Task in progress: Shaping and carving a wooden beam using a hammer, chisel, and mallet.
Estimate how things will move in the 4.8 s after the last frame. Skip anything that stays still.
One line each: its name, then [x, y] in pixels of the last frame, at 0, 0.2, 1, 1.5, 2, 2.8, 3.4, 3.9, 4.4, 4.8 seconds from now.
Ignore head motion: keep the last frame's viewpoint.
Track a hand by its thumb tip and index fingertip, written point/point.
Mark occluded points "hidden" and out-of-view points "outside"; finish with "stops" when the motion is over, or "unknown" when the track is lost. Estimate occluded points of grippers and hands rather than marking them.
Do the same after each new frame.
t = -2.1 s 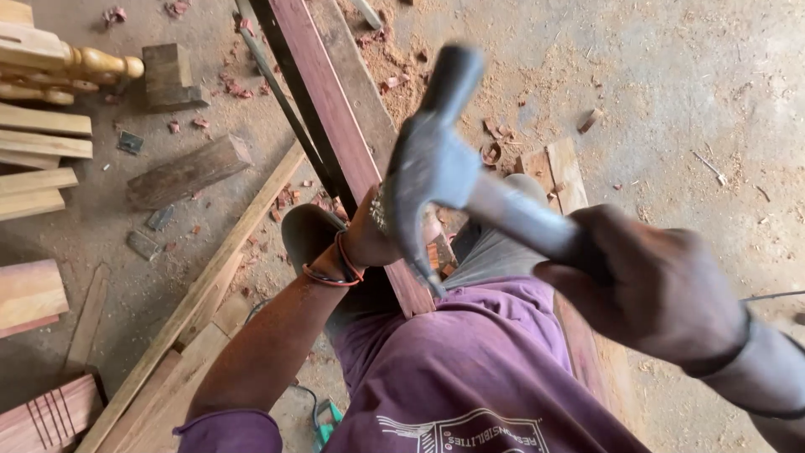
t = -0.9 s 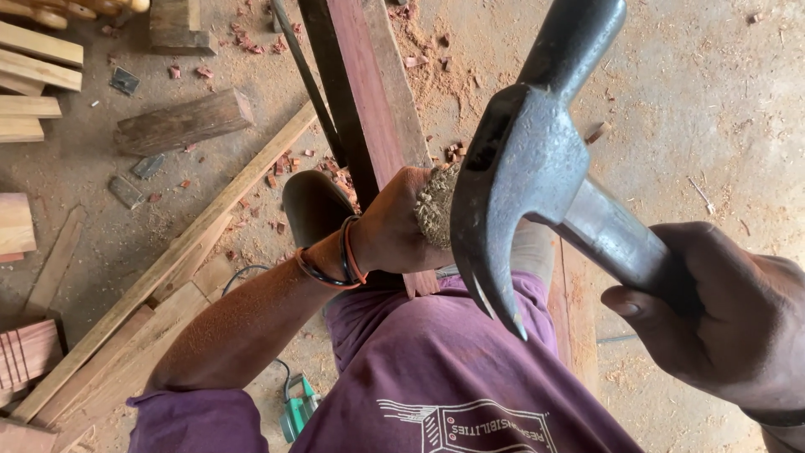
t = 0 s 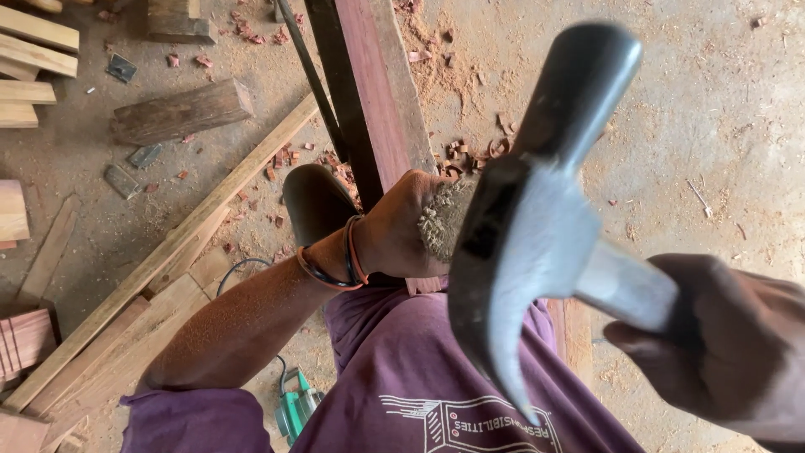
claw hammer with wooden handle: [591, 271] [518, 248] [495, 245] [607, 230] [524, 256] [502, 257] [539, 288] [486, 264] [470, 274] [622, 213]
chisel with frayed wooden handle: [443, 221] [443, 222] [443, 225] [443, 227] hidden hidden [428, 222] [451, 222] [426, 228] [401, 179]
left hand: [478, 264]/[481, 233] [472, 258]/[469, 232] [462, 255]/[465, 234] [480, 261]/[495, 229] [477, 262]/[470, 241] [469, 255]/[463, 241] [463, 259]/[468, 233] [440, 245]/[435, 246] [416, 204]/[424, 220] [448, 208]/[439, 190]
right hand: [603, 327]/[634, 277] [579, 322]/[612, 282] [570, 323]/[597, 289] [628, 299]/[668, 256] [586, 328]/[618, 283] [569, 325]/[598, 288] [566, 333]/[602, 291] [538, 323]/[576, 296] [538, 327]/[571, 303] [598, 290]/[628, 273]

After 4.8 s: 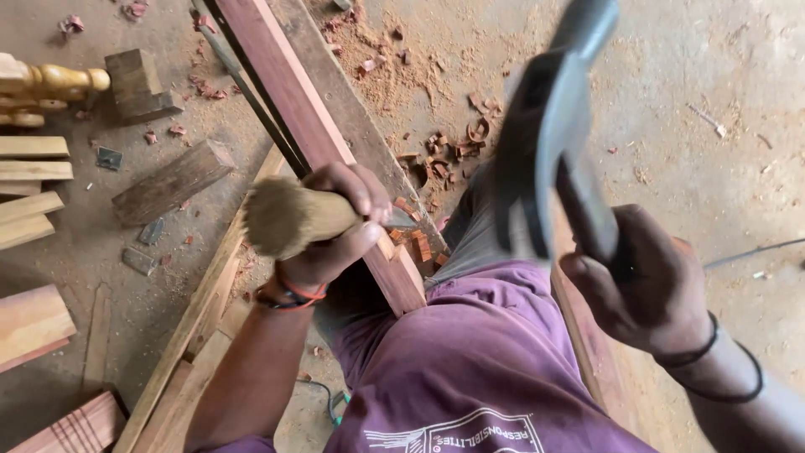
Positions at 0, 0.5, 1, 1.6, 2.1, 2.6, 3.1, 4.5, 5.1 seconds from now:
claw hammer with wooden handle: [569, 176] [512, 262] [512, 260] [548, 195] [417, 245] [407, 258] [394, 273] [387, 296] [412, 270]
chisel with frayed wooden handle: [321, 216] [359, 177] [358, 226] [384, 225] [341, 212] [340, 232] [351, 232] [350, 235] [361, 244]
left hand: [378, 230]/[363, 214] [394, 219]/[390, 118] [424, 251]/[412, 224] [413, 258]/[404, 213] [351, 238]/[383, 230] [362, 242]/[377, 243] [367, 239]/[390, 238] [355, 234]/[383, 235] [373, 252]/[383, 251]
right hand: [561, 265]/[592, 237] [544, 305]/[554, 293] [544, 297]/[551, 289] [574, 265]/[591, 243] [528, 292]/[517, 218] [527, 294]/[504, 225] [521, 321]/[503, 237] [511, 313]/[501, 244] [494, 306]/[472, 243]

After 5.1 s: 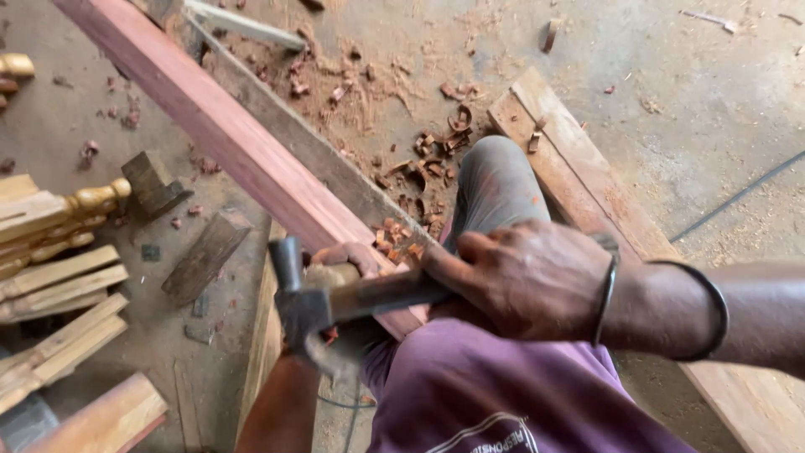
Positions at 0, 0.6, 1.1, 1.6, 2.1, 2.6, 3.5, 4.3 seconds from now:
claw hammer with wooden handle: [365, 297] [308, 282] [336, 316] [347, 328] [363, 322] [357, 329] [358, 318] [363, 314]
chisel with frayed wooden handle: [333, 276] [265, 346] [318, 293] [326, 306] [332, 304] [345, 304] [325, 303] [332, 298]
left hand: [345, 280]/[359, 273] [331, 289]/[341, 269] [343, 311]/[348, 296] [370, 306]/[355, 301] [370, 306]/[357, 296] [362, 310]/[370, 293] [347, 321]/[353, 302] [368, 318]/[360, 300]
right hand: [456, 308]/[420, 251] [459, 307]/[423, 223] [458, 318]/[414, 263] [471, 335]/[436, 271] [469, 332]/[445, 273] [462, 334]/[444, 279] [470, 330]/[439, 267] [474, 329]/[439, 262]

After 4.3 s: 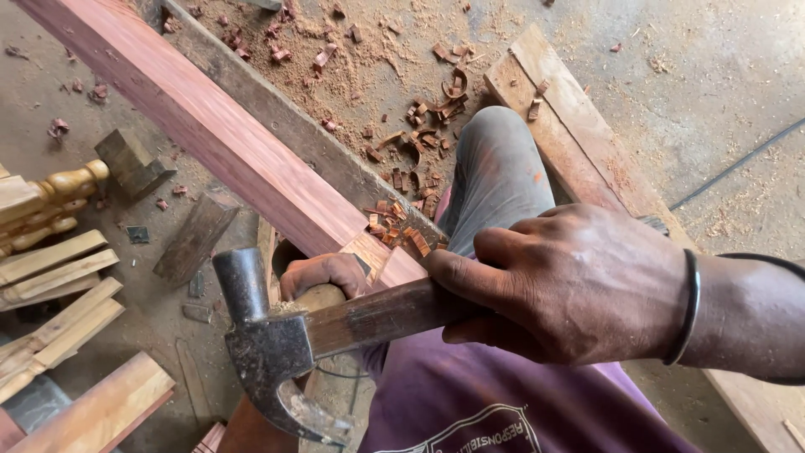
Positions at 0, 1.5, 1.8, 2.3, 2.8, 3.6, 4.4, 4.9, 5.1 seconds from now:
claw hammer with wooden handle: [350, 323] [315, 390] [349, 329] [328, 381] [365, 316] [393, 267] [473, 200] [350, 361] [331, 413]
chisel with frayed wooden handle: [321, 298] [317, 305] [321, 297] [319, 298] [325, 292] [290, 306] [294, 365] [317, 344] [324, 348]
left hand: [359, 317]/[350, 298] [356, 304]/[350, 291] [321, 308]/[347, 286] [368, 290]/[357, 282] [338, 314]/[351, 288] [352, 285]/[348, 283] [351, 354]/[331, 347] [351, 356]/[350, 342] [375, 339]/[357, 337]
right hand: [468, 333]/[429, 263] [467, 353]/[432, 287] [458, 339]/[439, 279] [456, 357]/[428, 282] [459, 325]/[429, 273] [475, 296]/[460, 244] [512, 253]/[515, 209] [463, 367]/[436, 293] [468, 395]/[435, 308]

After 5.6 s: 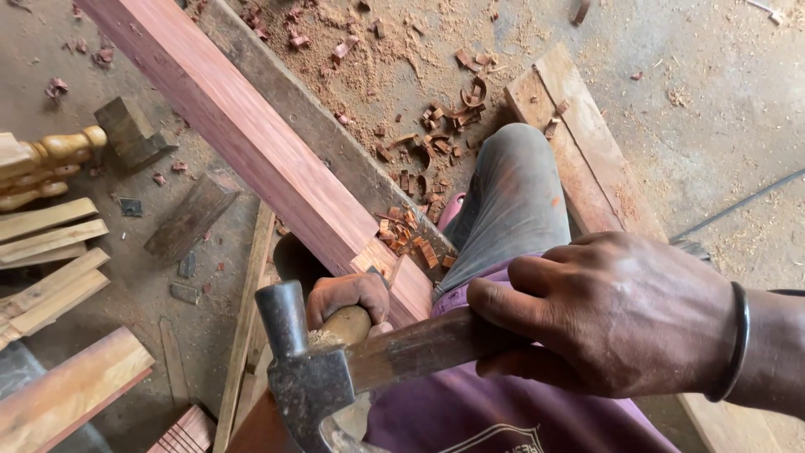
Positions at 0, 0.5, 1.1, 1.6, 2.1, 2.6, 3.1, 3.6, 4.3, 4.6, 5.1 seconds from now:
claw hammer with wooden handle: [390, 355] [379, 374] [398, 335] [404, 337] [533, 212] [535, 235] [538, 236] [536, 235] [530, 224] [530, 218] [529, 203]
chisel with frayed wooden handle: [347, 323] [344, 321] [355, 306] [358, 302] [273, 339] [351, 395] [372, 359] [363, 351] [375, 349] [343, 371] [339, 335]
left hand: [385, 335]/[372, 323] [385, 329]/[375, 315] [373, 328]/[378, 301] [388, 321]/[386, 297] [228, 384]/[223, 391] [358, 396]/[384, 339] [370, 363]/[394, 304] [387, 366]/[393, 300] [398, 364]/[395, 314] [361, 382]/[356, 347] [401, 323]/[375, 324]
right hand: [509, 377]/[483, 299] [502, 380]/[477, 300] [489, 352]/[476, 294] [486, 351]/[480, 298] [539, 262]/[562, 239] [552, 273]/[572, 260] [553, 274]/[573, 260] [550, 275]/[570, 263] [544, 265]/[562, 256] [542, 259]/[563, 251] [537, 246]/[561, 244]

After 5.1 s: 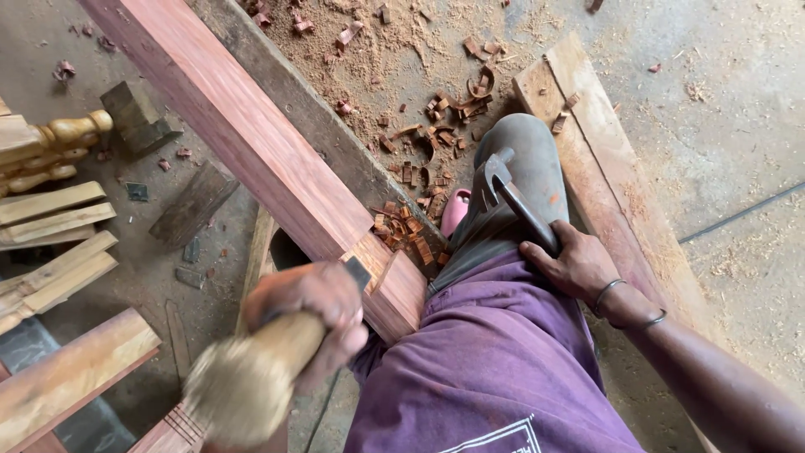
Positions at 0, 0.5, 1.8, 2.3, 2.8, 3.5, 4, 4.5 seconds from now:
claw hammer with wooden handle: [518, 204] [501, 193] [292, 399] [289, 394] [321, 347] [335, 327] [308, 352] [331, 341]
chisel with frayed wooden handle: [292, 337] [302, 291] [294, 294] [304, 305] [311, 289] [305, 288] [313, 292] [311, 295]
left hand: [356, 327]/[329, 327] [364, 280]/[339, 278] [346, 286]/[332, 284] [362, 288]/[345, 292] [337, 298]/[344, 287] [340, 290]/[339, 286] [345, 318]/[347, 295] [347, 301]/[344, 289]
right hand: [525, 248]/[551, 246] [539, 258]/[555, 220] [467, 358]/[443, 301] [446, 389]/[446, 298] [465, 359]/[453, 287] [457, 322]/[446, 279] [435, 363]/[456, 296] [480, 335]/[457, 288]

